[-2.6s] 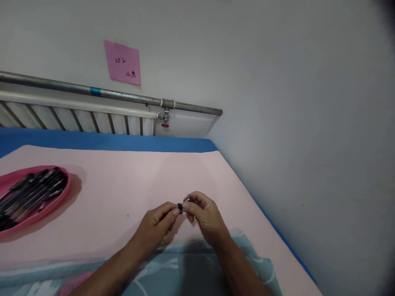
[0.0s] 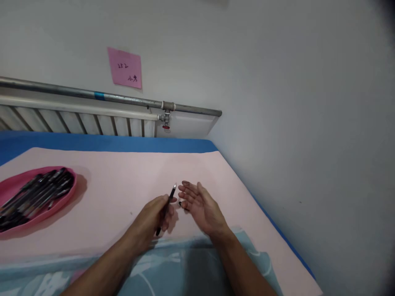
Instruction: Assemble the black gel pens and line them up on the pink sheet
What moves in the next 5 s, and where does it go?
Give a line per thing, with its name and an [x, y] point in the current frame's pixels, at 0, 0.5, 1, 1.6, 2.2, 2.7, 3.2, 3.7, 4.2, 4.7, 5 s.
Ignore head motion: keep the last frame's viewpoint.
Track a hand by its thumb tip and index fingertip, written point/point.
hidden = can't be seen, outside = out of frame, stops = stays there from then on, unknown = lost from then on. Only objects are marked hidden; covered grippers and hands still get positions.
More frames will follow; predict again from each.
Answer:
black gel pen: [166, 210] [162, 200] [162, 200] [169, 218] [172, 214] [170, 210] [172, 210] [172, 202] [103, 168] [14, 180] [18, 182]
clear pen cap with black clip: [184, 206] [184, 206] [185, 206] [198, 186] [187, 195] [181, 200] [182, 201] [179, 196] [105, 160] [19, 170] [26, 172]
small silver pen tip cone: [175, 186] [162, 174] [163, 174] [183, 194] hidden hidden hidden hidden hidden hidden hidden
left hand: [168, 194]/[176, 200] [151, 184]/[170, 184] [152, 184]/[170, 185] [177, 206]/[182, 211] [183, 212]/[182, 215] [177, 207]/[179, 212] [175, 209]/[180, 214] [173, 203]/[177, 208] [98, 176]/[106, 170] [10, 187]/[24, 182] [7, 189]/[20, 184]
right hand: [196, 183]/[183, 185] [209, 178]/[184, 179] [188, 204]/[185, 202] [199, 186]/[200, 178] [186, 195]/[185, 188] [180, 200]/[180, 197] [180, 200]/[179, 200] [178, 192]/[177, 192] [171, 196]/[171, 194] [168, 197]/[169, 197] [167, 198]/[168, 198]

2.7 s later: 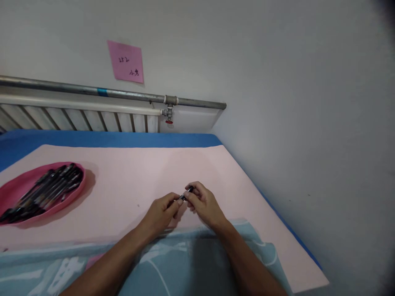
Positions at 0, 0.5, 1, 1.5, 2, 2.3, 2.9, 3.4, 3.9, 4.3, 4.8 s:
black gel pen: [177, 202] [178, 203] [179, 195] [111, 163] [30, 174] [34, 176] hidden hidden hidden hidden hidden
clear pen cap with black clip: [188, 192] [188, 194] [186, 188] [113, 155] [36, 166] [42, 167] hidden hidden hidden hidden hidden
left hand: [183, 200]/[185, 204] [182, 201]/[186, 206] [179, 196]/[183, 201] [106, 170]/[114, 164] [28, 181]/[39, 176] [25, 183]/[36, 179] [41, 174]/[44, 181] [61, 172]/[61, 164] [67, 172]/[65, 162] [67, 174]/[51, 165] [68, 188]/[53, 166]
right hand: [186, 193]/[186, 190] [186, 193]/[185, 193] [184, 185]/[182, 185] [177, 189]/[177, 188] [174, 190]/[175, 190] [173, 191]/[174, 191] [171, 194]/[171, 195] stops

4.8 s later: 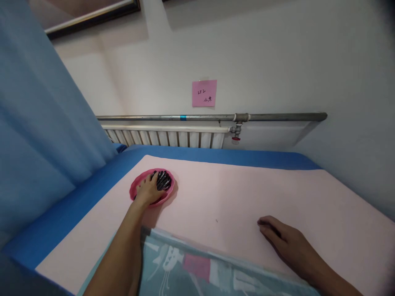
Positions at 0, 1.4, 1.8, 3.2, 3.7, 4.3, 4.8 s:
bunch of black gel pens: [159, 184] hidden [156, 186] [159, 185] [157, 184] [153, 187] [152, 190]

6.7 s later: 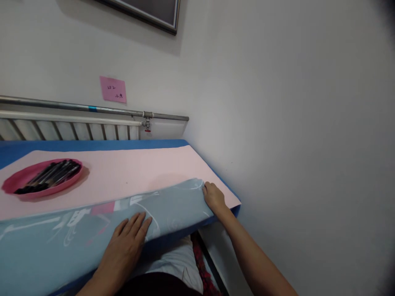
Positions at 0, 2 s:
folded light blue patterned cloth: [111, 230] [117, 223]
left hand: [135, 237]/[150, 220] outside

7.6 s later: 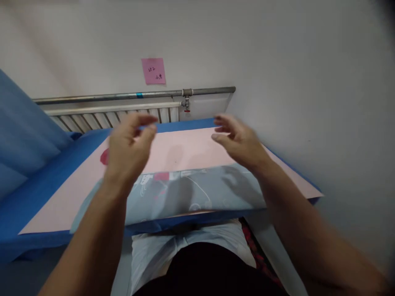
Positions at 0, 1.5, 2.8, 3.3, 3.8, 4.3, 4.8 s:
left hand: [150, 133]/[153, 127] [174, 148]/[177, 149] unknown
right hand: [215, 134]/[216, 116] [186, 142]/[187, 144] [218, 112]/[211, 126] [215, 118]/[209, 133] [202, 126]/[200, 137] [199, 127]/[198, 137] [183, 130]/[179, 137]

